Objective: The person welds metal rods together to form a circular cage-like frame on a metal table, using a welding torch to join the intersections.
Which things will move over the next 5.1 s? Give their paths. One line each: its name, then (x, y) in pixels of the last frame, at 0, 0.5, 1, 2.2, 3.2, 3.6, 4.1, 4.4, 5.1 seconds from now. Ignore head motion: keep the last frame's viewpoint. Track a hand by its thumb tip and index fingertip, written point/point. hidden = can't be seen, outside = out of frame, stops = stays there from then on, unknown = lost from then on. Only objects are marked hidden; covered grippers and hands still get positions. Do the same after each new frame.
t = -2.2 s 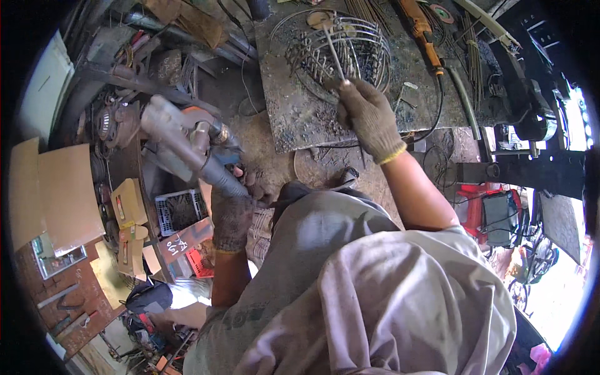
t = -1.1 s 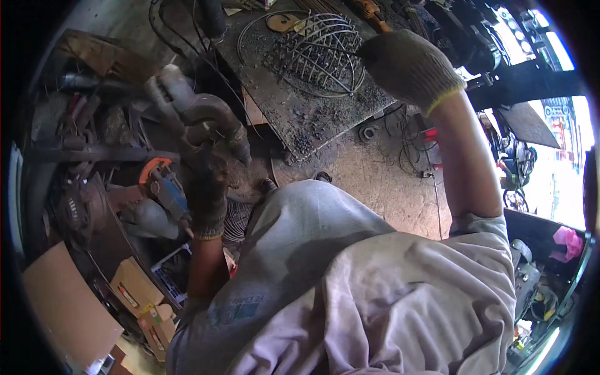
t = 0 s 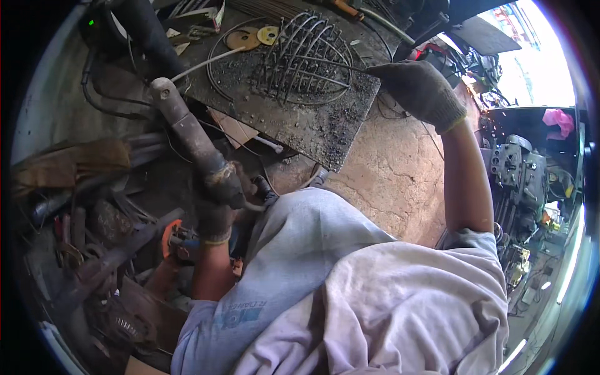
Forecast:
welding electrode holder with electrode: (195, 139) (247, 85) (261, 88) (264, 89) (201, 146) (206, 145) (231, 116) (233, 114) (228, 110)
thin straight metal rod: (352, 67) (353, 69) (352, 67) (353, 76) (350, 79) (354, 81) (352, 80) (352, 81) (382, 67)
left hand: (208, 170)/(223, 157) (255, 110)/(269, 91) (282, 121)/(278, 102) (281, 119)/(277, 104) (208, 163)/(218, 163) (212, 158)/(225, 157) (225, 126)/(240, 123) (244, 132)/(252, 127) (249, 122)/(255, 116)
right hand: (385, 79)/(369, 71) (386, 83)/(371, 72) (383, 79)/(370, 72) (381, 95)/(368, 82) (385, 100)/(373, 85) (386, 101)/(373, 86) (384, 100)/(372, 85) (382, 103)/(369, 86) (413, 91)/(402, 80)

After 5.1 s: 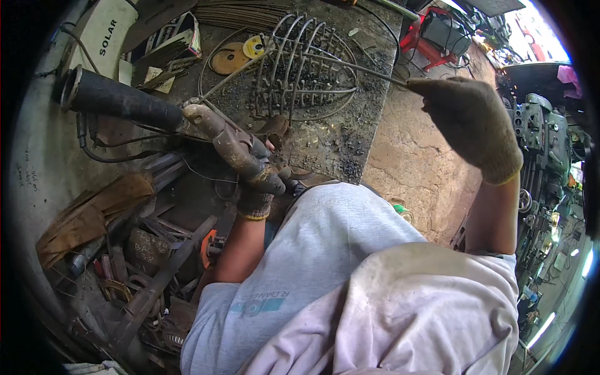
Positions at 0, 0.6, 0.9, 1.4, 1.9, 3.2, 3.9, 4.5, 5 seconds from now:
welding electrode holder with electrode: (232, 145) (238, 148) (238, 148) (229, 153) (228, 150) (217, 154) (215, 160) (216, 159) (230, 210)
thin straight metal rod: (384, 77) (329, 44) (332, 37) (299, 55) (297, 54) (282, 56) (394, 84) (339, 120) (329, 125)
left hand: (256, 153)/(261, 143) (280, 163)/(269, 149) (252, 157)/(255, 147) (260, 157)/(259, 144) (263, 155)/(266, 142) (250, 155)/(256, 136) (251, 156)/(252, 139) (261, 165)/(252, 154) (261, 194)/(267, 179)
right hand: (423, 102)/(410, 89) (376, 28)/(362, 25) (359, 22)/(347, 25) (332, 35)/(332, 36) (338, 33)/(344, 32) outside/(235, 2) (450, 36)/(438, 26) (382, 86)/(389, 88) outside

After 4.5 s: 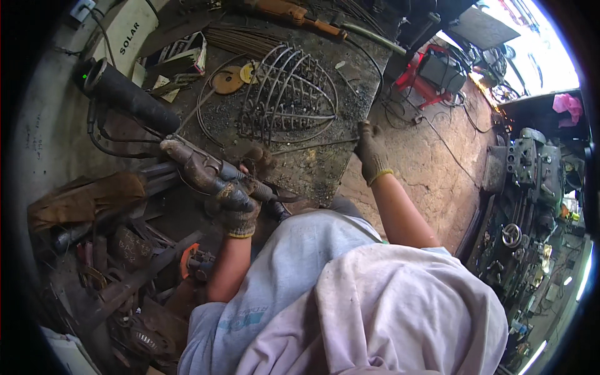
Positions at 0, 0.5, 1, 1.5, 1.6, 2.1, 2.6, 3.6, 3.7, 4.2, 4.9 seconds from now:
welding electrode holder with electrode: (206, 171) (205, 213) (240, 233) (245, 257) (244, 255) (246, 244) (219, 238) (200, 227) stops
metal chipping hammer: hidden hidden outside (265, 3) outside outside outside (287, 44) (288, 49) (287, 65) (281, 56)
left hand: (246, 183)/(240, 172) (236, 204)/(245, 192) (257, 231)/(270, 208) (253, 259)/(265, 224) (253, 260)/(266, 225) (256, 234)/(265, 214) (235, 228)/(243, 216) (221, 221)/(230, 213) (222, 221)/(230, 213) (226, 222)/(236, 215) (228, 225)/(232, 215)
right hand: (367, 119)/(376, 123) (344, 22)/(343, 18) (271, 5)/(268, 3) outside outside unknown

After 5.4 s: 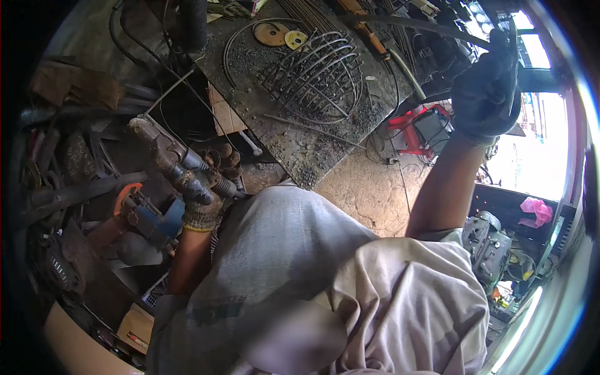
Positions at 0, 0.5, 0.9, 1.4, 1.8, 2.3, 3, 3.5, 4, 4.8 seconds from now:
welding electrode holder with electrode: (171, 157) (172, 153) (170, 152) (177, 147) (173, 151) (174, 149) (178, 149) (181, 146) stops
metal chipping hammer: (464, 37) (412, 63) (412, 73) (365, 78) (345, 71) (351, 86) (349, 92) (356, 84) (352, 84) (350, 93)
left hand: (198, 159)/(212, 153) (199, 155)/(214, 152) (201, 160)/(212, 155) (204, 154)/(219, 152) (205, 160)/(213, 153) (199, 156)/(219, 150) (206, 158)/(220, 152) (209, 159)/(232, 149) (205, 155)/(221, 148) (208, 149)/(223, 147)
right hand: (513, 70)/(493, 33) (419, 66)/(403, 45) (407, 47)/(406, 37) (360, 81)/(357, 91) (345, 78)/(347, 83) (353, 104)/(354, 97) (353, 113)/(355, 94) (366, 109)/(367, 88) (357, 112)/(362, 93) (354, 114)/(357, 95)

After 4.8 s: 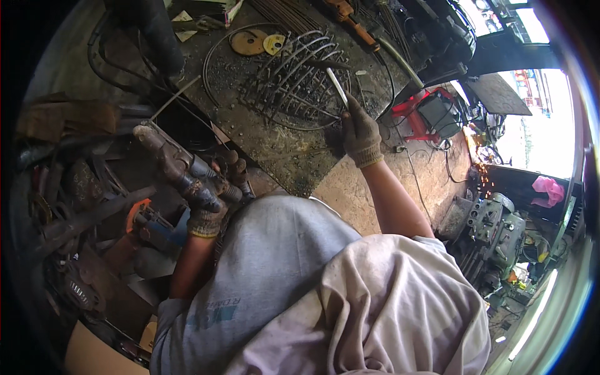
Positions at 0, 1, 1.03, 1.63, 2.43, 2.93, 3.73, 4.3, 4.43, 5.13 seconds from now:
welding electrode holder with electrode: (175, 165) (174, 164) (174, 163) (181, 156) (174, 165) (171, 164) (170, 165) (168, 172) stops
metal chipping hammer: (339, 91) (334, 94) (334, 94) (337, 96) (357, 90) (348, 92) (411, 69) (360, 82) (353, 84) (340, 83)
left hand: (202, 166)/(216, 163) (199, 169)/(213, 154) (200, 168)/(214, 154) (203, 159)/(223, 150) (200, 168)/(213, 164) (196, 165)/(208, 166) (196, 170)/(206, 169) (190, 178)/(204, 175) (188, 177)/(202, 174) (195, 175)/(208, 172)
right hand: (346, 113)/(347, 92) (338, 116)/(340, 116) (338, 115)/(340, 115) (340, 114)/(342, 107) (357, 119)/(346, 117) (341, 126)/(338, 120) (412, 106)/(410, 88) (363, 108)/(365, 94) (361, 110)/(363, 95) (356, 111)/(357, 95)

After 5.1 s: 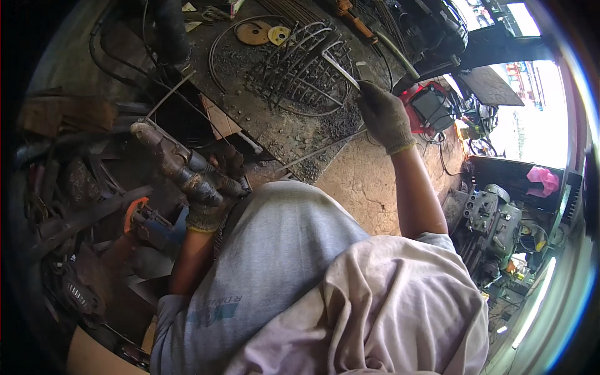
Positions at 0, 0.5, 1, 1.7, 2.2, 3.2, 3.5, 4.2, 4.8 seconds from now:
metal chipping hammer: (344, 73) (343, 81) (338, 92) (389, 73) (372, 67) (410, 104) (433, 84) (403, 87) (379, 75)
right hand: (360, 99)/(360, 85) (349, 104)/(350, 91) (343, 107)/(345, 103) (384, 91)/(382, 91) (375, 81)/(378, 80) (426, 100)/(425, 64) (519, 168)/(449, 68) (443, 99)/(422, 93) (405, 67)/(390, 66)

